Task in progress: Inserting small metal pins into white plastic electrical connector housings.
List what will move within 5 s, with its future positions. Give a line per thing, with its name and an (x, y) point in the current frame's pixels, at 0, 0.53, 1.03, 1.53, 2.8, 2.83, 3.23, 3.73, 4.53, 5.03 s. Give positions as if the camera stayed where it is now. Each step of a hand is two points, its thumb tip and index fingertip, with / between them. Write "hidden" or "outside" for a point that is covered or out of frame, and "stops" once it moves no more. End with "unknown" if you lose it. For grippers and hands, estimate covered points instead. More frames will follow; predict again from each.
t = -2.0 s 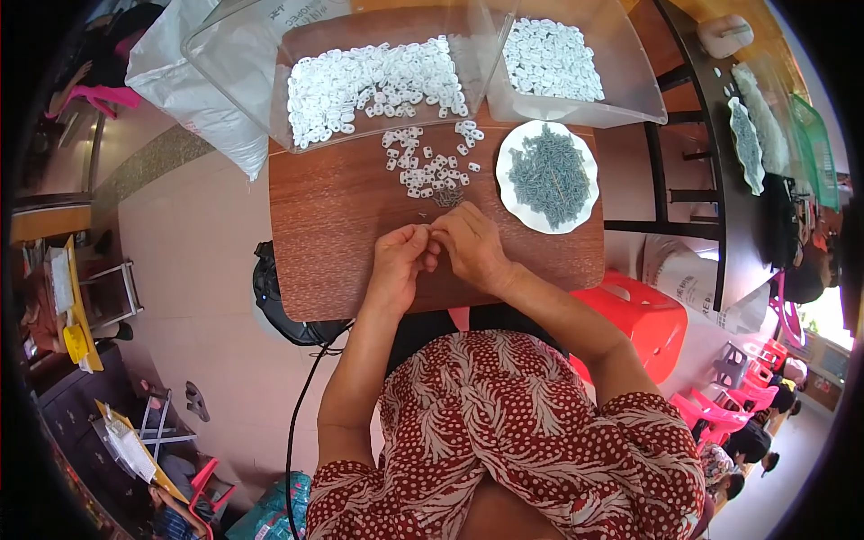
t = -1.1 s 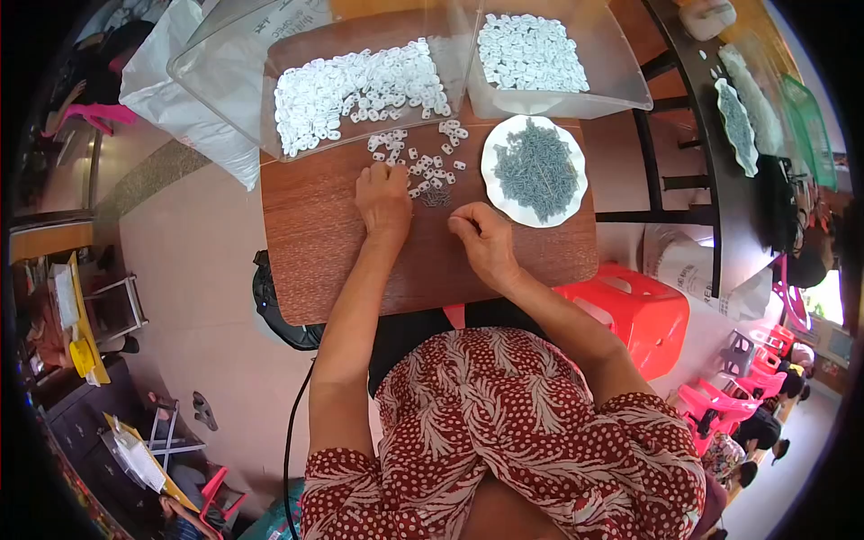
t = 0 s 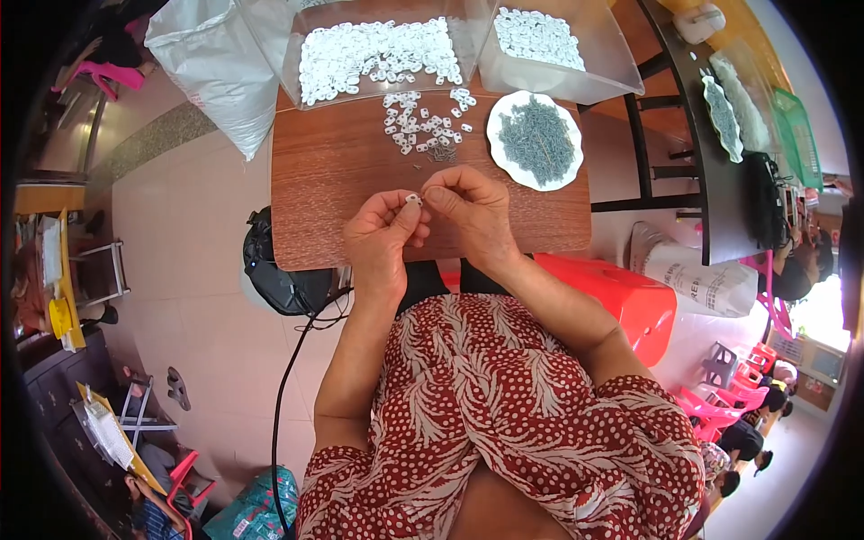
white plastic connector insert: (413, 200) (414, 201) (415, 202) (412, 206) (402, 197) (401, 197) (390, 196) (396, 193) (409, 189) (413, 199)
small metal pin: (423, 197) (424, 199) (423, 201) (418, 205) (406, 192) (405, 191) (396, 194) (403, 193) (415, 191) (421, 199)
right hand: (433, 192)/(431, 189) (433, 196)/(432, 194) (432, 198)/(430, 198) (433, 205)/(430, 204) (415, 192)/(418, 194) (413, 188)/(417, 190) (403, 81)/(407, 81) (401, 82)/(400, 78) (425, 176)/(419, 170) (438, 185)/(432, 182)

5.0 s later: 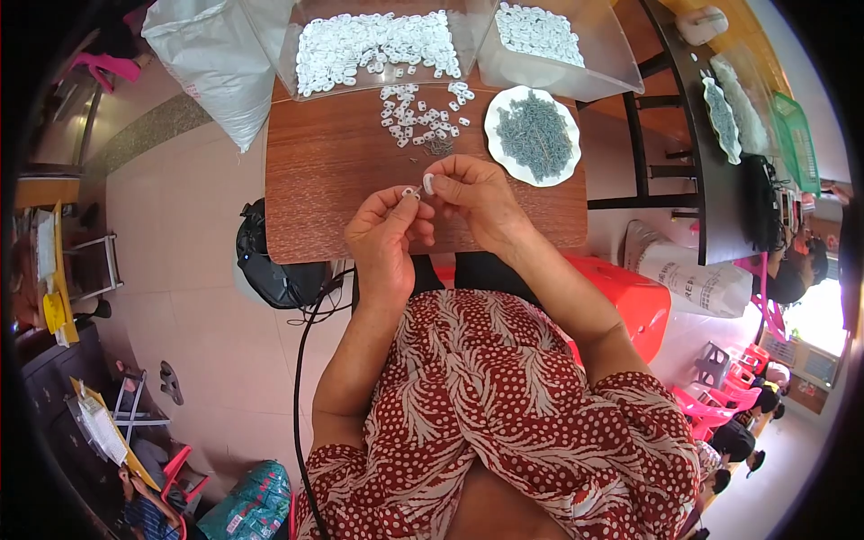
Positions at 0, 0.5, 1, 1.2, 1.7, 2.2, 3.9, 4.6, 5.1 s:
white oval connector housing: (428, 184) (420, 189) (419, 187) (417, 191) (420, 198) (421, 200) (411, 203) (407, 193) (400, 200)
left hand: (407, 195)/(411, 192) (404, 200)/(409, 197) (408, 201)/(412, 199) (408, 200)/(413, 196) (418, 204)/(416, 193) (425, 206)/(416, 185) (400, 202)/(402, 191) (395, 202)/(394, 181) (388, 207)/(391, 191)
right hand: (435, 178)/(428, 175) (427, 186)/(421, 178) (427, 188)/(423, 178) (426, 192)/(421, 183) (430, 200)/(426, 191) (435, 201)/(429, 191) (417, 214)/(414, 188) (414, 208)/(410, 180) (405, 210)/(409, 189)

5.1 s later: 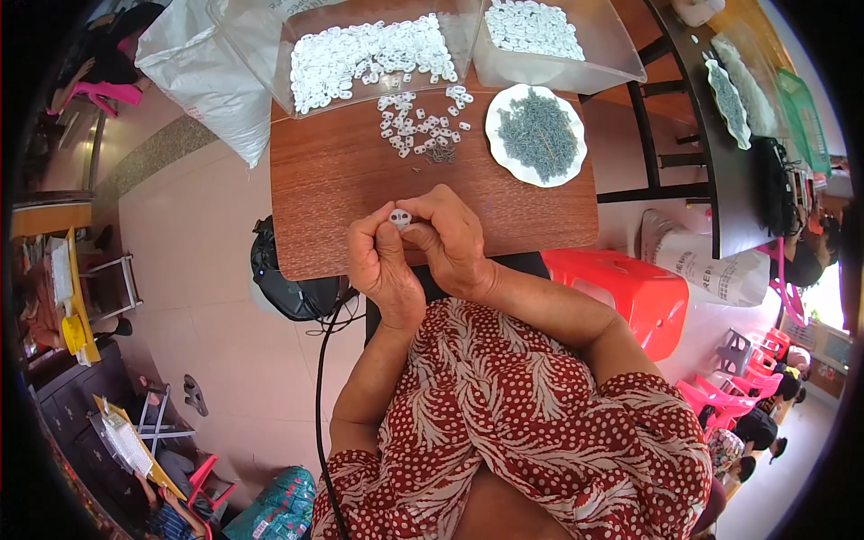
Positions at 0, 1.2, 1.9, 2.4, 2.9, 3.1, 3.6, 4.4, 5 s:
white plastic connector insert: (397, 217) (475, 141) hidden hidden hidden hidden hidden hidden hidden
white oval connector housing: (401, 217) (475, 141) hidden hidden hidden hidden hidden hidden hidden
white plastic connector insert: hidden hidden hidden hidden hidden (392, 123) (393, 155) hidden hidden
left hand: (389, 226)/(391, 208) (385, 188)/(386, 178) (377, 125)/(396, 105) (394, 88)/(389, 84) (390, 111)/(385, 107) (389, 120)/(388, 124) (384, 154)/(388, 151) (386, 191)/(382, 189) (388, 189)/(384, 185)
right hand: (407, 226)/(408, 206) (488, 146)/(488, 140) (565, 50)/(561, 40) (485, 93)/(480, 79) (464, 128)/(460, 120) (453, 131)/(450, 123) (431, 136)/(429, 130) (309, 97)/(302, 69) (371, 74)/(360, 55)

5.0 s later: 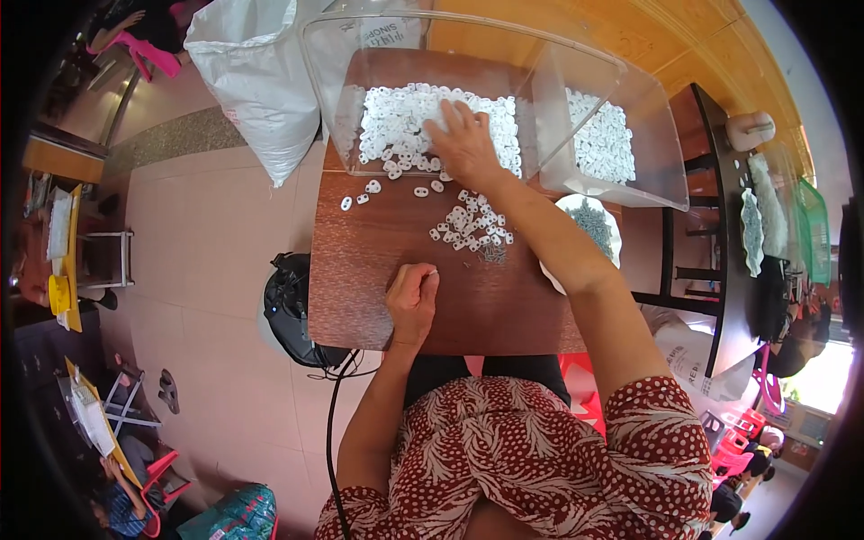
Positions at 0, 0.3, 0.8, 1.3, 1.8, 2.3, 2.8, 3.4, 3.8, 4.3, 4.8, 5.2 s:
white plastic connector insert: hidden hidden hidden hidden hidden (451, 283) (464, 308) (444, 303) (437, 299) (439, 301) (438, 296) (442, 290)
white oval connector housing: hidden hidden hidden hidden hidden (467, 267) (473, 298) (460, 280) stops
left hand: (434, 275)/(431, 270) (434, 274)/(432, 267) (434, 275)/(432, 270) (432, 271)/(431, 268) (434, 270)/(432, 266) (452, 284)/(451, 276) (465, 311)/(465, 298) (445, 304)/(443, 294) (438, 300)/(438, 296) (440, 300)/(439, 298) (438, 297)/(438, 294) (443, 290)/(443, 288)
right hand: (436, 144)/(430, 121) (406, 179)/(393, 162) (410, 210)/(403, 196) (469, 191)/(460, 185) (439, 190)/(439, 190) (475, 269)/(469, 256) (481, 300)/(474, 288) (462, 279)/(466, 275) (482, 268)/(483, 266) (467, 259)/(466, 258) (482, 245)/(481, 241) (484, 244)/(482, 236)

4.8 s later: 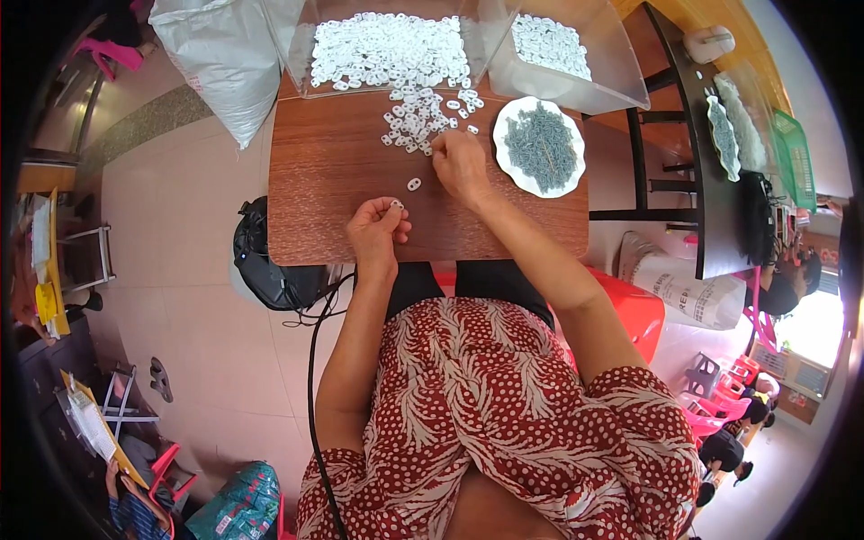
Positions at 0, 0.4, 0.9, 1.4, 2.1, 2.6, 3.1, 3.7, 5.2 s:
white plastic connector insert: (397, 204) (400, 195) (415, 184) (411, 170) (418, 155) (415, 142) (413, 147) (424, 184) (419, 193)
small metal pin: hidden hidden (423, 176) (419, 174) (428, 157) hidden hidden (431, 185) (427, 195)
left hand: (396, 204)/(397, 202) (401, 194)/(401, 193) (410, 185)/(411, 181) (411, 173)/(409, 169) (421, 160)/(419, 160) (411, 143)/(409, 141) (414, 148)/(413, 148) (425, 185)/(427, 182) (421, 194)/(423, 194)
right hand: (439, 152)/(437, 148) (441, 152)/(438, 143) (430, 179)/(427, 167) (426, 182)/(425, 171) (436, 166)/(436, 159) (444, 149)/(444, 139) (445, 157)/(442, 149) (442, 184)/(440, 178) (435, 197)/(436, 190)

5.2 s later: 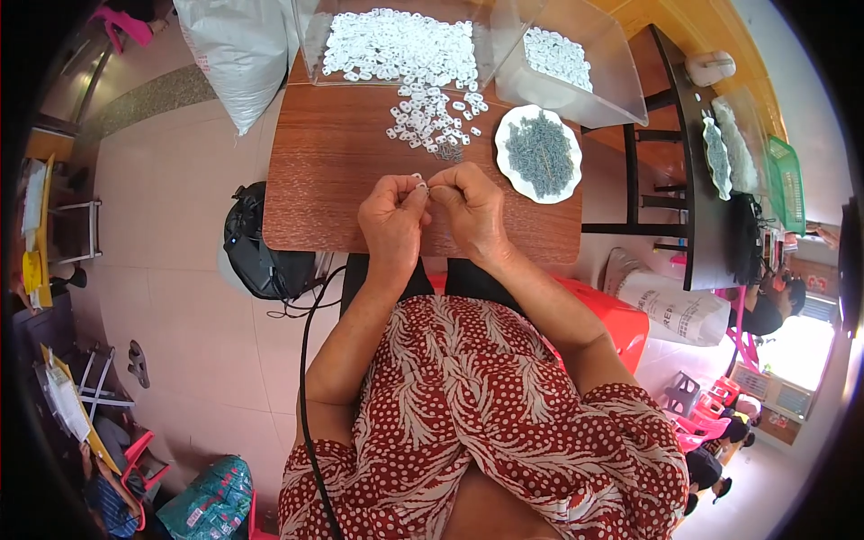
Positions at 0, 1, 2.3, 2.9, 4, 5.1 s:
white plastic connector insert: (421, 185) (401, 205) (416, 194) (414, 196) (414, 191) (417, 188)
small metal pin: (428, 188) (406, 203) (424, 196) (421, 197) hidden hidden
left hand: (423, 186)/(424, 186) (403, 205)/(404, 206) (418, 194)/(419, 188) (416, 195)/(418, 189) (418, 192)/(415, 173) (414, 188)/(412, 171)
right hand: (436, 191)/(438, 183) (412, 207)/(413, 203) (439, 180)/(434, 174) (428, 185)/(424, 176) (427, 190)/(423, 181) (420, 202)/(425, 176)

